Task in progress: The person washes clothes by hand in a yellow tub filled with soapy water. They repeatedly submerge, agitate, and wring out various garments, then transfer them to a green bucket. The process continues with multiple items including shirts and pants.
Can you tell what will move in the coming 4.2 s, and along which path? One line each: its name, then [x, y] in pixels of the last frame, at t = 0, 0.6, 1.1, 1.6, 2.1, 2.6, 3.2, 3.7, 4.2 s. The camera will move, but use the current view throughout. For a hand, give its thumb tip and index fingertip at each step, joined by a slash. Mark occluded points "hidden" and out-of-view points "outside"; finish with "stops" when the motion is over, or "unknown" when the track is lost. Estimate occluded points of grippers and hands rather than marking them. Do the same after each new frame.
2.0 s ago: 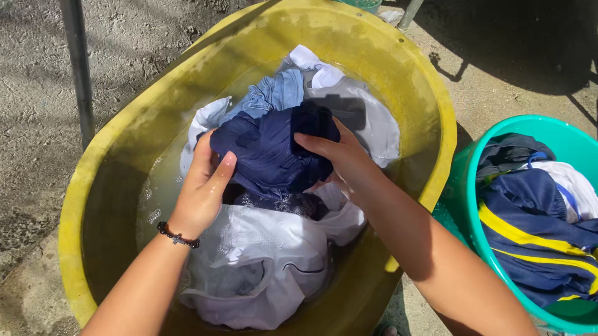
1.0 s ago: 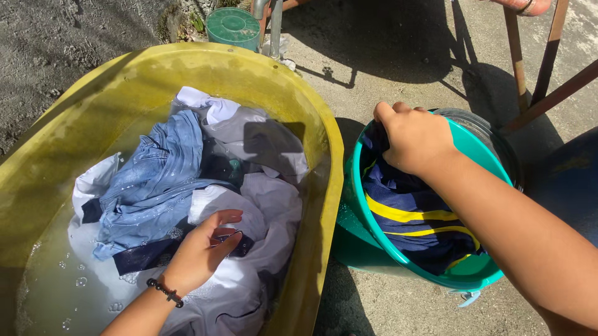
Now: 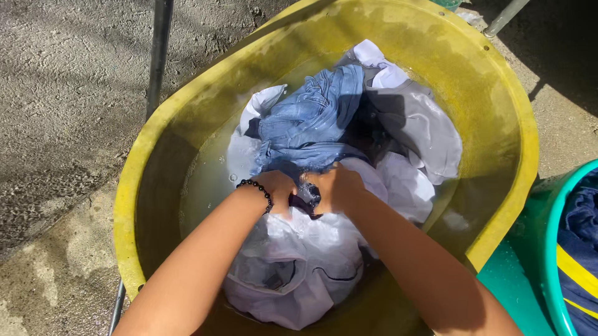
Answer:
dark navy fabric strip: [306, 196] [237, 124] [242, 119] [286, 127] [296, 155] [469, 212] outside hidden hidden
white shirt with navy trim: [299, 257] [299, 257] [299, 257] [299, 257] [299, 257] [299, 257] [299, 257] [308, 197] [311, 167]
left hand: [285, 220]/[288, 201] [244, 128]/[248, 118] [249, 120]/[248, 98] [288, 140]/[281, 119] [298, 154]/[306, 159] [377, 219]/[389, 216] [440, 246]/[447, 236] [289, 221]/[317, 206] [299, 157]/[277, 103]
right hand: [318, 209]/[308, 180] [388, 127]/[386, 118] [285, 141]/[276, 145] [320, 97]/[317, 99] [282, 158]/[293, 162] [405, 221]/[429, 223] outside [373, 200]/[372, 173] [331, 142]/[324, 132]

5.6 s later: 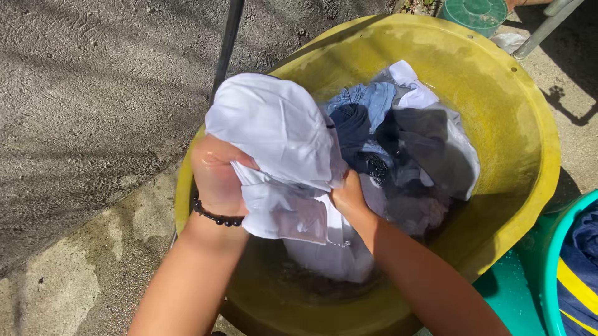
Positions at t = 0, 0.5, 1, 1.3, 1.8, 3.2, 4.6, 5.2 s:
white shirt with navy trim: [285, 159] [339, 190] [336, 171] [293, 136] [314, 153] [302, 172] [322, 197] [348, 208]
left hand: [250, 150]/[266, 119] [368, 243]/[319, 154] [314, 156]/[300, 139] [272, 120]/[259, 100] [302, 122]/[301, 102] [249, 126]/[280, 113] [319, 158]/[301, 135] [349, 191]/[326, 126]
right hand: [324, 174]/[331, 158] [367, 146]/[379, 130] [416, 153]/[391, 130] [389, 132]/[366, 127] [374, 142]/[342, 118] [383, 159]/[374, 129] [362, 145]/[331, 124] [397, 146]/[372, 133]

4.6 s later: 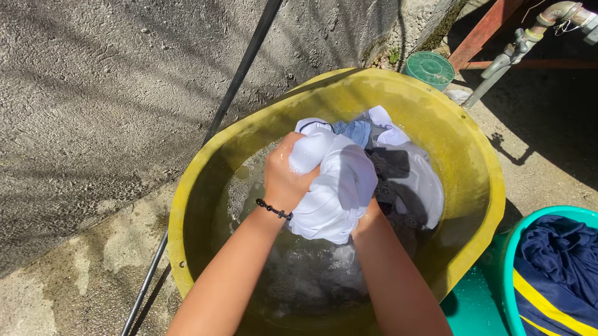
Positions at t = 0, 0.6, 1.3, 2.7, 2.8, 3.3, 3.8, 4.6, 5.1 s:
white shirt with navy trim: [335, 182] [358, 190] [299, 156] [319, 144] [320, 143] [316, 148] [349, 159] [408, 167] [594, 299]
left hand: [321, 162]/[308, 143] [351, 182]/[334, 132] [278, 130]/[274, 115] [251, 113]/[275, 102] [248, 116]/[273, 102] [242, 117]/[248, 107] [295, 135]/[279, 124] [415, 167]/[400, 138] [548, 307]/[564, 267]
right hand: [355, 153]/[327, 139] [378, 159]/[357, 150] [340, 133]/[352, 103] [300, 166]/[295, 157] [291, 171]/[285, 161] [373, 148]/[363, 123] [389, 150]/[379, 120] [427, 170]/[433, 141] outside

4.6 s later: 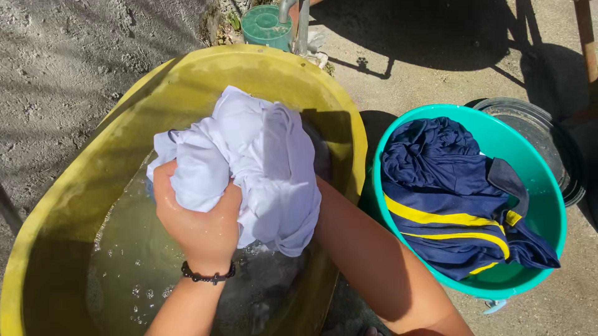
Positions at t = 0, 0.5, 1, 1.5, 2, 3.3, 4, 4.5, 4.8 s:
white shirt with navy trim: [248, 168] [464, 168] [433, 121] stops
small black cloth: hidden [244, 210] [244, 210] [244, 210] [244, 210] [171, 209] [186, 227] [387, 123] [373, 127]
left hand: [235, 178]/[194, 162] [429, 210]/[425, 165] [319, 200]/[318, 170] [221, 263]/[217, 240] [207, 240]/[169, 212] [148, 209]/[163, 203] [192, 214]/[204, 211] [265, 225]/[267, 211] [267, 266]/[274, 243]
right hand: [260, 164]/[252, 128] [484, 155]/[491, 127] [433, 167]/[390, 133] [212, 205]/[201, 168] [194, 182]/[190, 177] [139, 214]/[147, 199] [165, 231]/[176, 223] [377, 125]/[386, 90] [339, 143]/[337, 119]

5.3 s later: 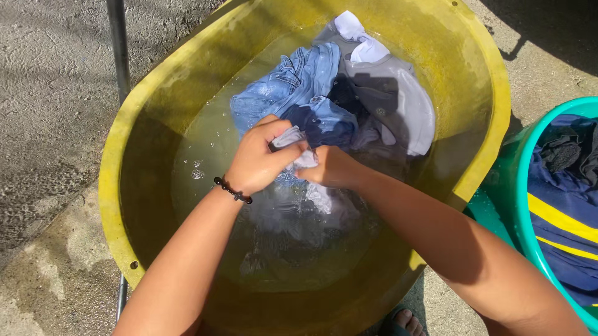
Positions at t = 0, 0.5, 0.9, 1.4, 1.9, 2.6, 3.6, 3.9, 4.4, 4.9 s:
light gray cloth: [299, 159] [280, 196] [292, 200] [255, 124] [249, 148] [287, 149] [585, 210] [590, 182] stops
white sock: hidden hidden hidden hidden hidden hidden hidden hidden [291, 263] [294, 139]
left hand: [298, 147]/[295, 143] [257, 203]/[246, 197] [271, 193]/[260, 186] [222, 98]/[227, 106] [229, 123]/[241, 126] [282, 157]/[278, 149] [491, 225]/[530, 188] [325, 260]/[339, 237] [268, 263]/[276, 250] [306, 160]/[292, 137]
right hand: [300, 182]/[305, 173] [287, 227]/[285, 200] [281, 228]/[281, 209] [253, 138]/[253, 117] [218, 168]/[233, 137] [270, 131]/[262, 141] [596, 216]/outside [550, 213]/[570, 173] [313, 210]/[314, 187] [300, 127]/[280, 135]

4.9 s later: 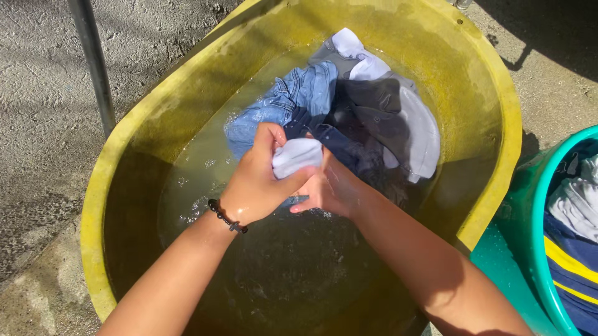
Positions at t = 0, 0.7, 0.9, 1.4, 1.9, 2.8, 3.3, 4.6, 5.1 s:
white sock: [297, 157] [322, 164] [323, 171] outside outside outside outside outside hidden
white sock: hidden hidden hidden hidden hidden [316, 157] [310, 146] [324, 178] outside
gray shirt with white trim: [388, 112] [388, 112] [388, 112] [388, 112] [388, 112] [352, 129] [324, 173] [388, 190] [388, 190]
left hand: [312, 180]/[298, 156] [321, 187]/[303, 152] [324, 195]/[305, 160] [354, 224]/[350, 187] [353, 212]/[373, 176] [319, 190]/[300, 133] [280, 144]/[277, 140] [306, 152]/[326, 150] [523, 285]/[536, 242]
right hand: [305, 146]/[285, 153] [311, 150]/[323, 151] [312, 162]/[316, 161] outside [482, 201]/[488, 175] [327, 145]/[321, 125] [332, 112]/[351, 104] [327, 159]/[325, 150] outside

